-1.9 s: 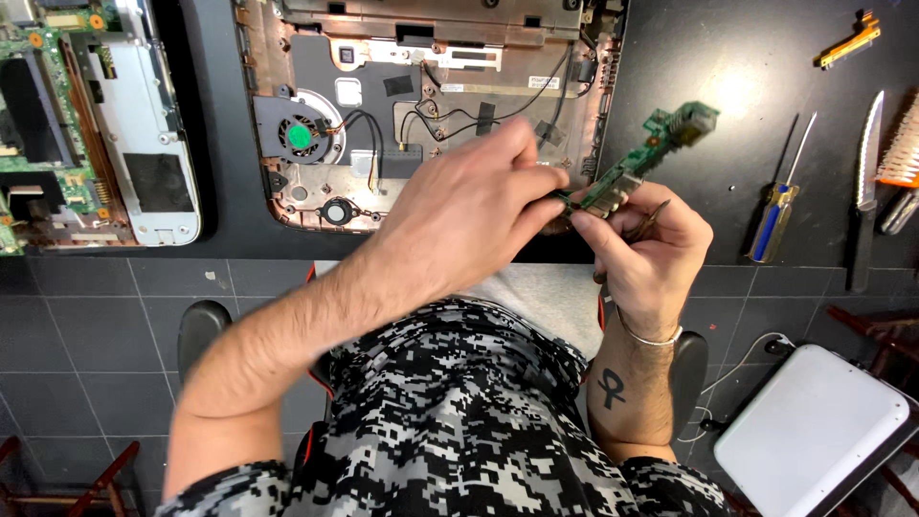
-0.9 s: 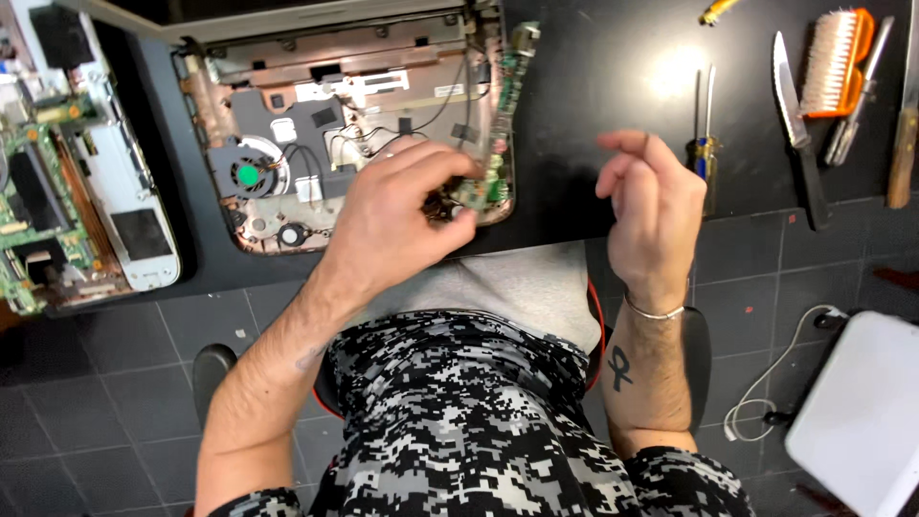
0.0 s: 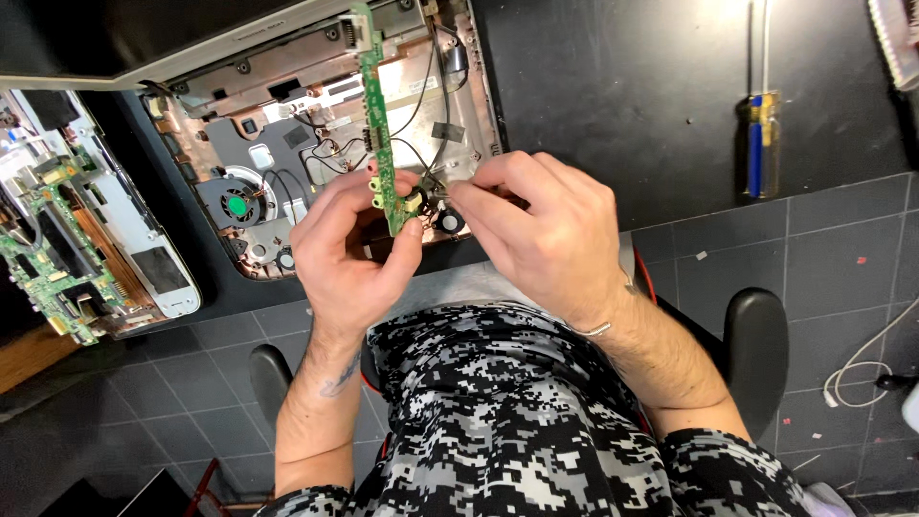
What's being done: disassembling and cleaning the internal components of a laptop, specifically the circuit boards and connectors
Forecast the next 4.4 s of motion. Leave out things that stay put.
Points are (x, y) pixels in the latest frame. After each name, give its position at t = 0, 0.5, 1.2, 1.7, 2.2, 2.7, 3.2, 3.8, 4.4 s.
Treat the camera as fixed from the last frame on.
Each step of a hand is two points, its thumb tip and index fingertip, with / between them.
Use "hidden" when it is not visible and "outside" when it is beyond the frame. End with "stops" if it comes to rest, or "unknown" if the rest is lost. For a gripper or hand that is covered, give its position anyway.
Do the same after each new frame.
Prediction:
long green port circuit board: (379, 126) (391, 121) (406, 113) (404, 124) (409, 120) (420, 127) (412, 131) (420, 136) (407, 126)
clear tester screwdriver with red cap: hidden hidden hidden hidden (525, 206) (522, 222) (517, 240) hidden hidden
left hand: (414, 211)/(405, 193) (409, 205)/(400, 183) (422, 199)/(409, 183) (419, 199)/(400, 197) (422, 197)/(408, 190) (437, 207)/(418, 194) (436, 213)/(417, 207) (436, 215)/(416, 208) (422, 200)/(414, 182)
right hand: (458, 183)/(454, 189) (464, 172)/(447, 182) (456, 178)/(443, 181) (447, 177)/(440, 183) (440, 184)/(447, 186) (438, 200)/(437, 204) (438, 209)/(435, 208) (438, 218)/(443, 224) (442, 200)/(443, 198)

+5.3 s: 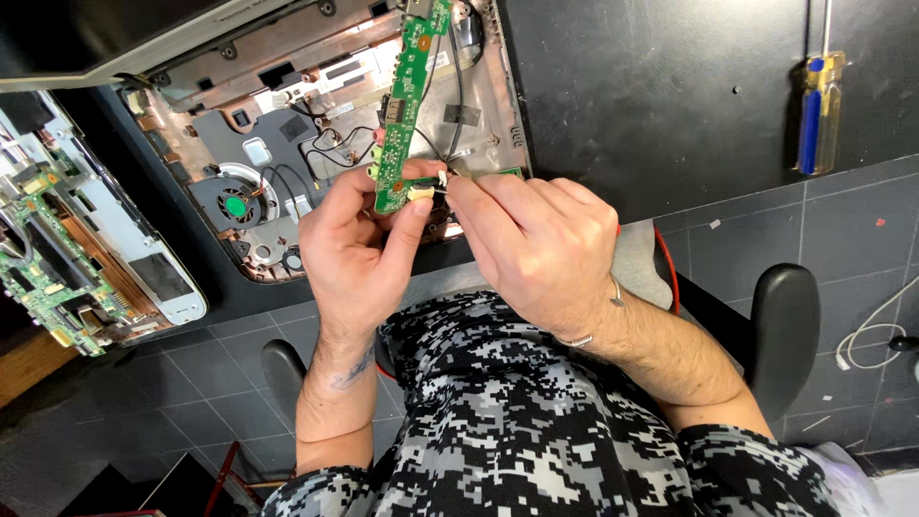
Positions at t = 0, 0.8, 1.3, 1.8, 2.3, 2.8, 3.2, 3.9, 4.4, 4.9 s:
long green port circuit board: (405, 103) (408, 105) (415, 106) (421, 124) (435, 122) (433, 122) (429, 121) (428, 121) (415, 113) (403, 97)
clear tester screwdriver with red cap: (534, 215) (536, 212) (540, 223) (544, 234) (548, 246) (543, 243) (538, 242) (534, 242) (532, 228) (531, 214)
left hand: (423, 195)/(408, 193) (428, 198)/(394, 199) (432, 195)/(399, 196) (439, 198)/(426, 182) (449, 210)/(431, 195) (449, 209)/(431, 195) (447, 205)/(430, 194) (445, 205)/(427, 195) (423, 197)/(419, 186) (403, 187)/(402, 175)
right hand: (458, 184)/(452, 181) (455, 180)/(455, 185) (461, 181)/(460, 188) (458, 201)/(455, 204) (466, 209)/(453, 204) (463, 207)/(452, 203) (465, 210)/(449, 198) (464, 210)/(449, 194) (457, 191)/(453, 191) (449, 182)/(450, 183)

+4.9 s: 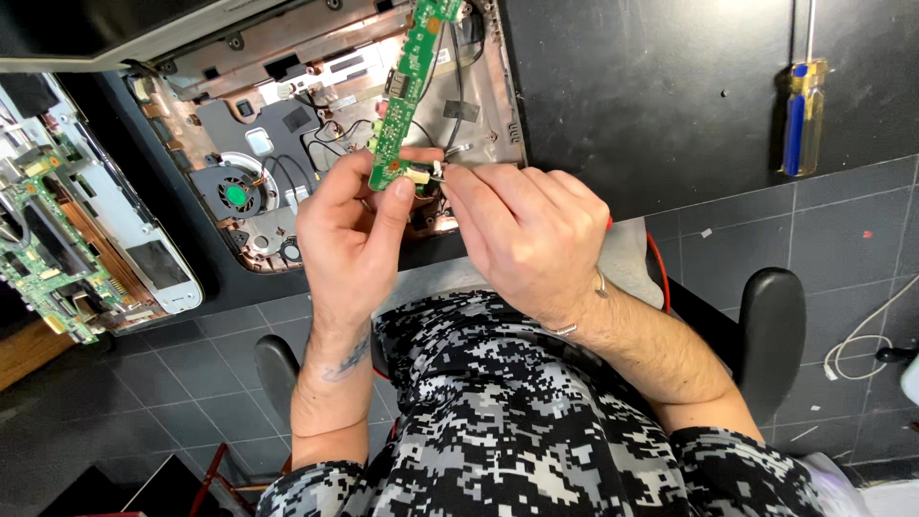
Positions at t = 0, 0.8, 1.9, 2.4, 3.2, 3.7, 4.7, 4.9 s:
long green port circuit board: (406, 89) (423, 80) (411, 83) (402, 85) (428, 111) (493, 116) (518, 275) (534, 278)
clear tester screwdriver with red cap: (528, 204) (530, 201) hidden (537, 241) (593, 140) (630, 73) (609, 86) (609, 86)
left hand: (404, 177)/(403, 166) (410, 180)/(401, 168) (409, 188)/(404, 173) (431, 188)/(416, 163) (486, 241)/(425, 195) (498, 252)/(460, 224) (485, 332)/(482, 322) (503, 329)/(497, 318)
right hand: (450, 171)/(451, 172) (449, 173)/(451, 170) (469, 181)/(457, 170) (457, 194)/(445, 207) (631, 159)/(587, 132) (626, 86)/(617, 27) (545, 347)/(510, 290) (501, 321)/(509, 305)

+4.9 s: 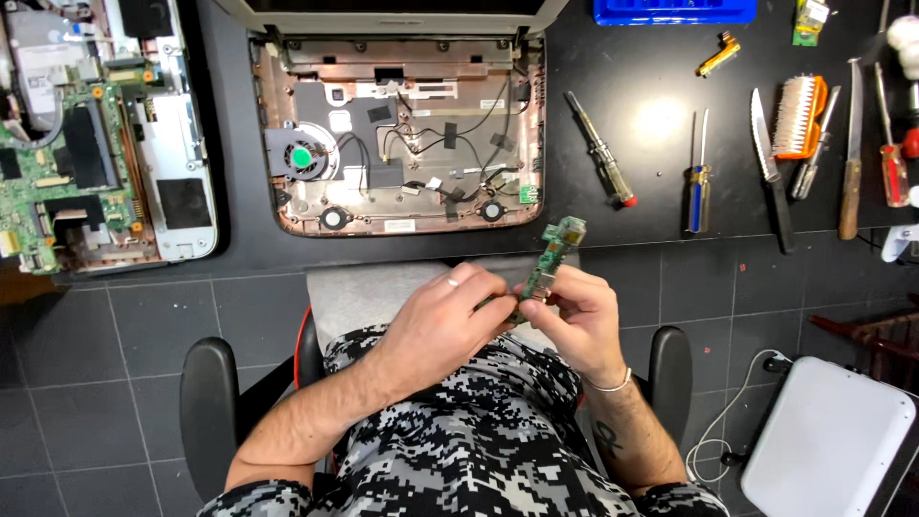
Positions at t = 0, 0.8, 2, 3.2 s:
long green port circuit board: (544, 270) (557, 260) (652, 302) (638, 285)
left hand: (511, 314)/(510, 302) (496, 296)/(497, 278) (679, 316)/(697, 318) (640, 291)/(664, 293)
right hand: (516, 302)/(519, 294) (543, 291)/(532, 278) (623, 327)/(614, 301) (608, 331)/(632, 319)

